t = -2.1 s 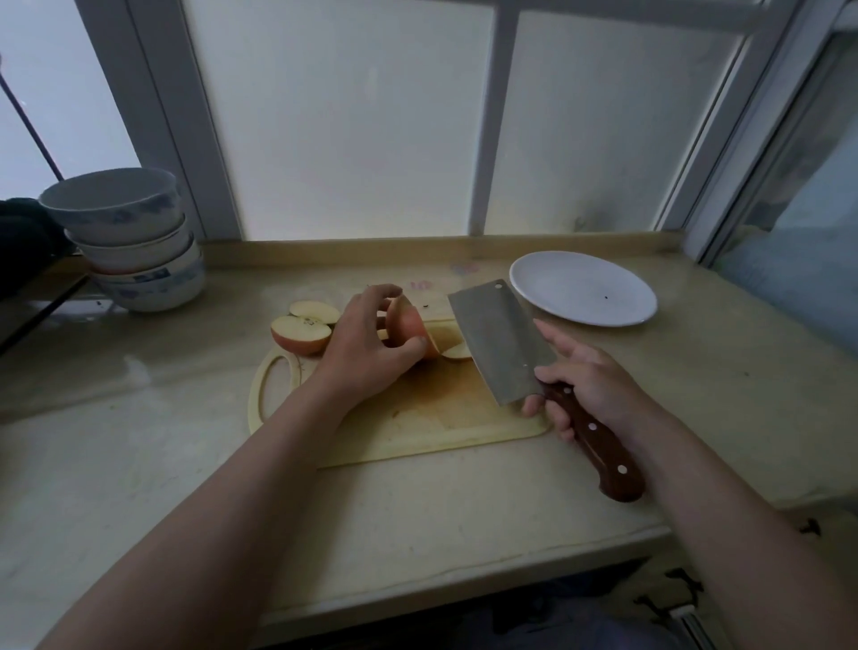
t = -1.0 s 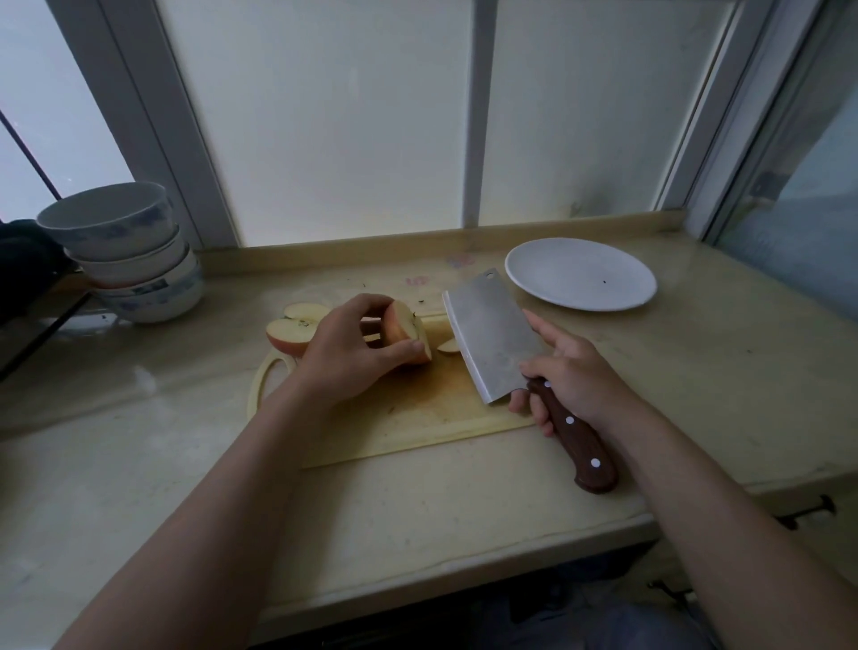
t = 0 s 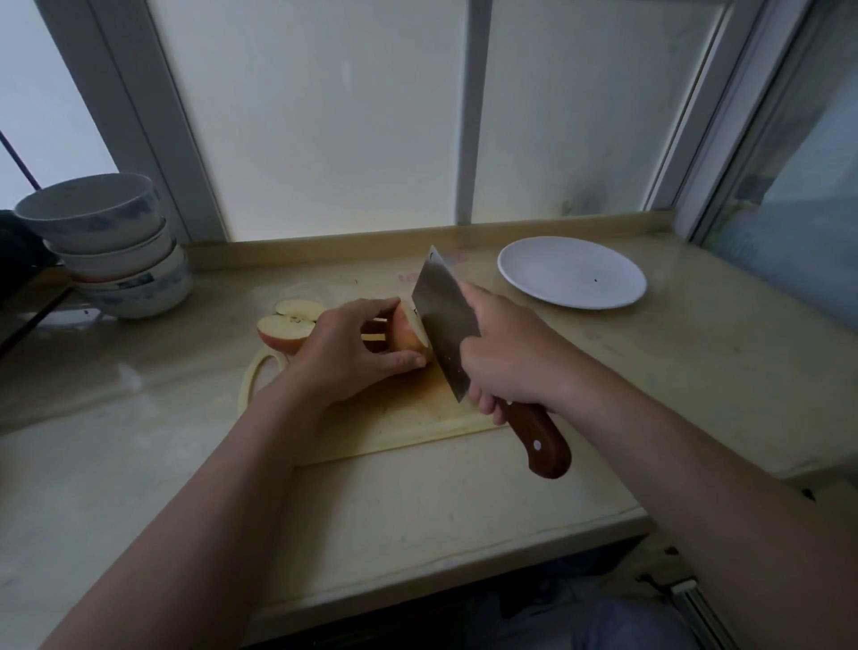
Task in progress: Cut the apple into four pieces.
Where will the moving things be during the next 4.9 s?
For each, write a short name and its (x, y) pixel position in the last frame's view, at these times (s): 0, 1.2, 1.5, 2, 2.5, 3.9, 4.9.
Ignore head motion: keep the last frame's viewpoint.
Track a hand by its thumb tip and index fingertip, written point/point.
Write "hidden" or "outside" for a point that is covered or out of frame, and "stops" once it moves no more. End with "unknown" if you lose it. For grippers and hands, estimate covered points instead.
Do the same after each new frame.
cleaver with brown wooden handle: (456, 348) (471, 325) (464, 321) (462, 324) (461, 326) (431, 320) (421, 308)
left hand: (423, 359)/(399, 293) (404, 327)/(380, 276) (407, 326)/(388, 277) stops
right hand: (480, 358)/(448, 274) (489, 330)/(467, 244) (482, 327)/(459, 241) (477, 331)/(454, 244) (473, 335)/(447, 246) (454, 344)/(429, 252) (451, 345)/(417, 258)

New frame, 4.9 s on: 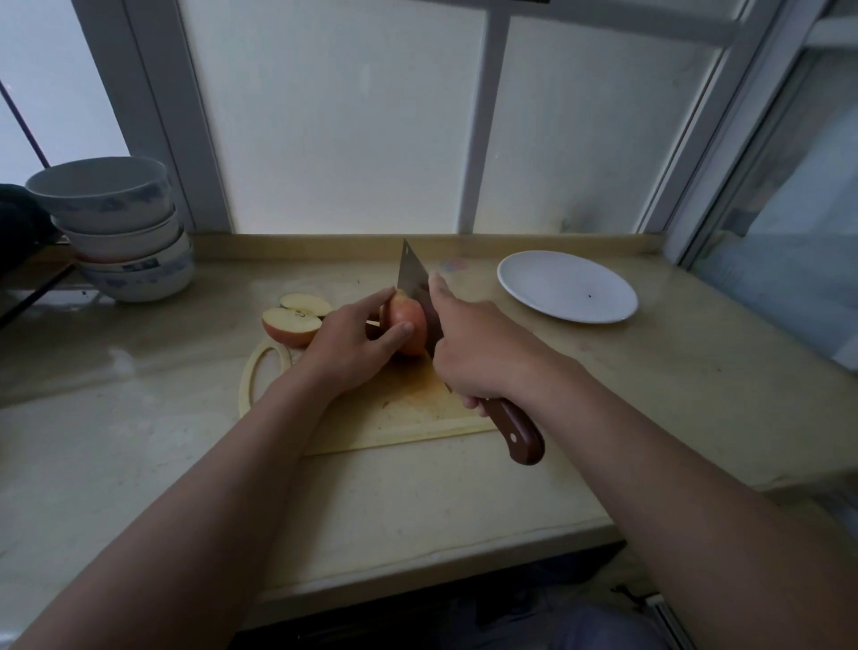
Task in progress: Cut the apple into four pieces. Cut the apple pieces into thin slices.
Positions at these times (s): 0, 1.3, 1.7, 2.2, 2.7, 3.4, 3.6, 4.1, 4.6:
cleaver with brown wooden handle: (428, 310) (483, 348) (500, 341) (505, 337) (504, 341) (469, 369) (478, 364) (484, 372) (485, 372)
red apple half: (405, 324) (401, 323) (387, 316) (414, 344) (410, 357) (398, 371) (378, 370) (379, 372) (399, 361)
left hand: (410, 321)/(392, 280) (418, 344)/(391, 283) (403, 307)/(396, 282) (443, 330)/(395, 330) (420, 327)/(407, 330) (433, 342)/(397, 342) (421, 349)/(372, 342) (403, 353)/(372, 352) (404, 330)/(381, 347)
right hand: (454, 347)/(426, 261) (504, 356)/(477, 289) (518, 348)/(509, 299) (518, 346)/(518, 300) (519, 352)/(517, 300) (501, 377)/(460, 329) (506, 377)/(467, 327) (512, 382)/(474, 332) (503, 380)/(475, 347)

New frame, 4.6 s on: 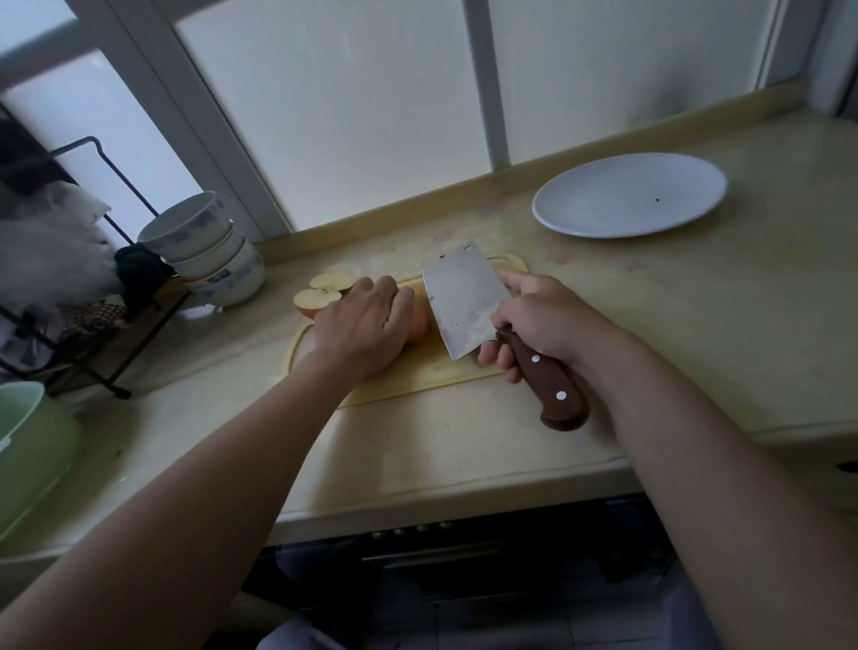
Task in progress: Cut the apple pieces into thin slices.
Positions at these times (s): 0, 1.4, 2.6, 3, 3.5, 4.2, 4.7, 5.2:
cleaver with brown wooden handle: (480, 316) (475, 318) (469, 313) (468, 312) (471, 319) (452, 316) (433, 301) (466, 296)
right hand: (502, 322)/(465, 292) (498, 321)/(463, 282) (492, 325)/(454, 269) (491, 324)/(455, 267) (497, 330)/(455, 280) (475, 319)/(454, 266) (449, 321)/(435, 270) (491, 309)/(453, 265)

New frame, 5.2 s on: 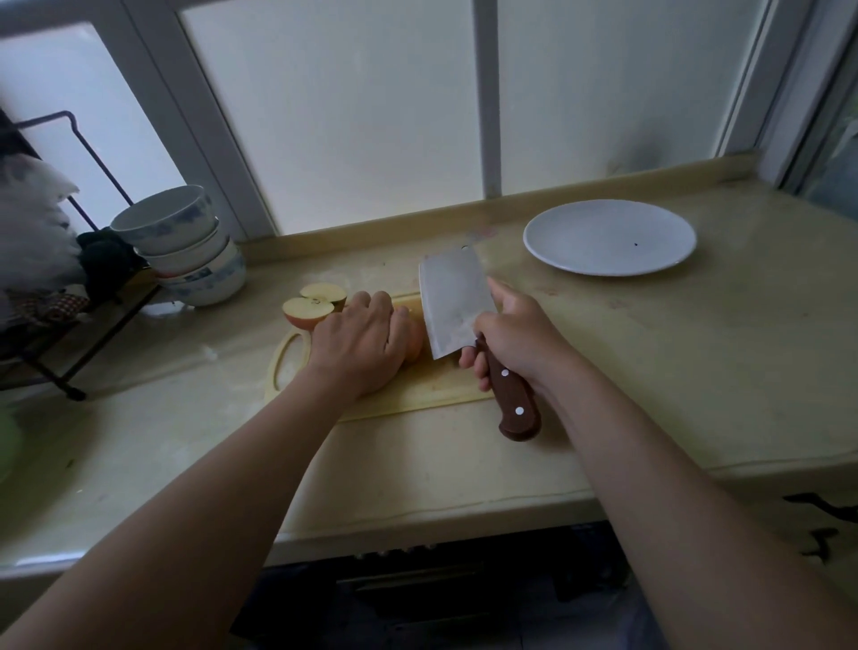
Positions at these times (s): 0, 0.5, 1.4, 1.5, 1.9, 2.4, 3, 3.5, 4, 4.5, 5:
cleaver with brown wooden handle: (465, 319) (459, 324) (467, 325) (469, 325) (443, 334) (472, 328) (431, 335) (475, 314) (500, 309) (517, 302) (517, 302)
red apple half: (408, 338) (411, 339) (405, 337) (407, 343) (359, 338) (360, 343) (372, 335) (376, 337) (382, 350) stops
thin apple slice: hidden hidden (414, 347) (414, 347) (401, 346) (442, 337) (449, 334) stops
left hand: (401, 305)/(384, 322) (401, 305)/(387, 321) (393, 302)/(390, 320) (397, 313)/(389, 324) (340, 305)/(339, 333) (356, 307)/(355, 331) (362, 303)/(353, 327) (376, 299)/(369, 323) (398, 303)/(397, 313) (425, 329)/(412, 328) (423, 337)/(421, 328)
right hand: (490, 334)/(454, 288) (486, 335)/(451, 289) (492, 336)/(455, 294) (493, 336)/(458, 294) (473, 341)/(429, 298) (502, 327)/(471, 277) (457, 340)/(429, 294) (503, 319)/(477, 267) (519, 327)/(493, 282) (534, 322)/(524, 270) (533, 323)/(521, 268)

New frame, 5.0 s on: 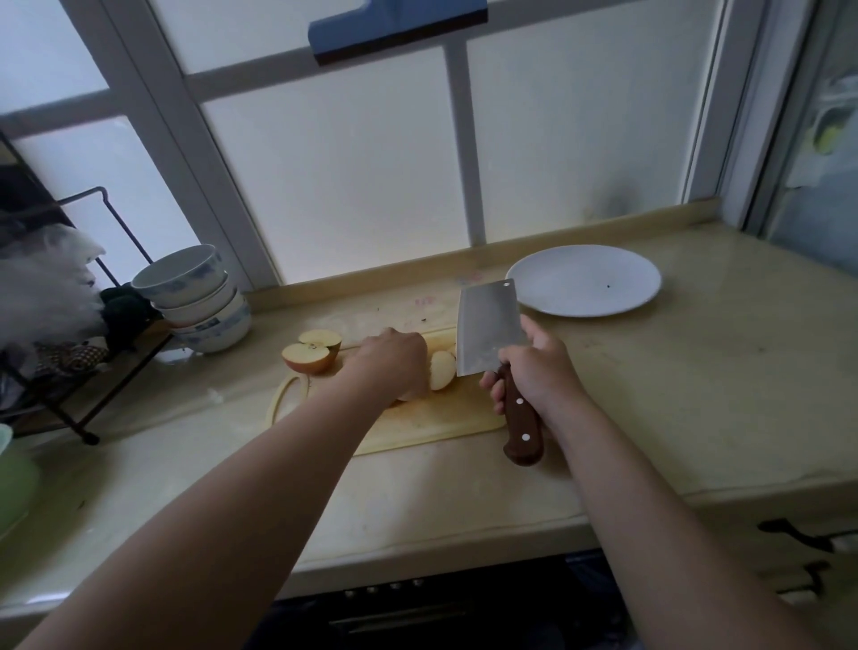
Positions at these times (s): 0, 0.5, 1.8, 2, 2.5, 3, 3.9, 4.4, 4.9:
cleaver with brown wooden handle: (493, 343) (502, 339) (511, 336) (504, 338) (449, 367) (434, 356) (440, 355) (434, 361) (431, 362)
red apple half: (372, 392) (372, 392) (372, 392) (372, 392) (371, 384) (369, 383) (358, 406) stops
left hand: (410, 377)/(408, 369) (417, 377)/(409, 365) (404, 351)/(414, 347) (389, 366)/(395, 355) (369, 347)/(375, 358) (380, 353)/(382, 352) (409, 382)/(377, 356) (396, 387)/(374, 367) (395, 376)/(376, 356)
right hand: (508, 362)/(497, 312) (515, 357)/(509, 311) (521, 355)/(512, 313) (516, 356)/(503, 313) (472, 379)/(443, 331) (457, 374)/(430, 327) (461, 375)/(438, 319) (457, 378)/(429, 336) (453, 378)/(429, 330)

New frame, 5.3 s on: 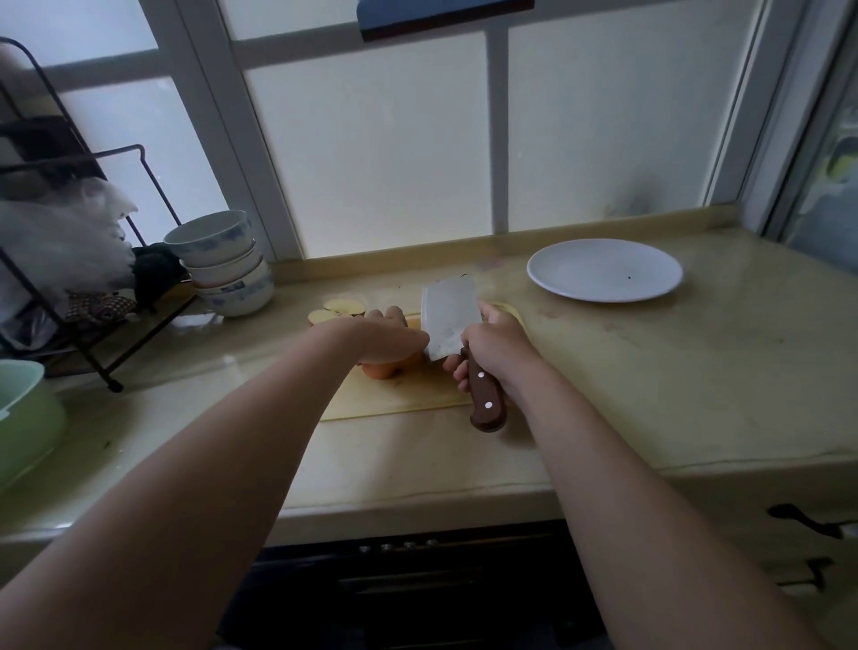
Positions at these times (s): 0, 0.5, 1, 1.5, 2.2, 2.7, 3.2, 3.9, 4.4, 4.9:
cleaver with brown wooden handle: (456, 332) (455, 328) (456, 332) (456, 323) (458, 324) (455, 320) (418, 295) (412, 289) (403, 309) (441, 315)
red apple half: (386, 362) (386, 362) (410, 349) (405, 349) (389, 324) (388, 336) (388, 339) (393, 338) (392, 338) (386, 335)
left hand: (420, 338)/(396, 326) (418, 338)/(396, 325) (417, 330)/(409, 330) (407, 327)/(407, 325) (383, 294)/(397, 292) (380, 306)/(402, 310) (381, 304)/(386, 314) (383, 305)/(384, 323) (381, 304)/(382, 323) (385, 304)/(395, 300)
right hand: (477, 347)/(455, 304) (476, 347)/(457, 302) (476, 346)/(456, 306) (475, 337)/(450, 309) (477, 339)/(455, 294) (474, 332)/(461, 277) (427, 301)/(429, 235) (422, 298)/(421, 229) (416, 334)/(418, 253) (449, 327)/(456, 257)

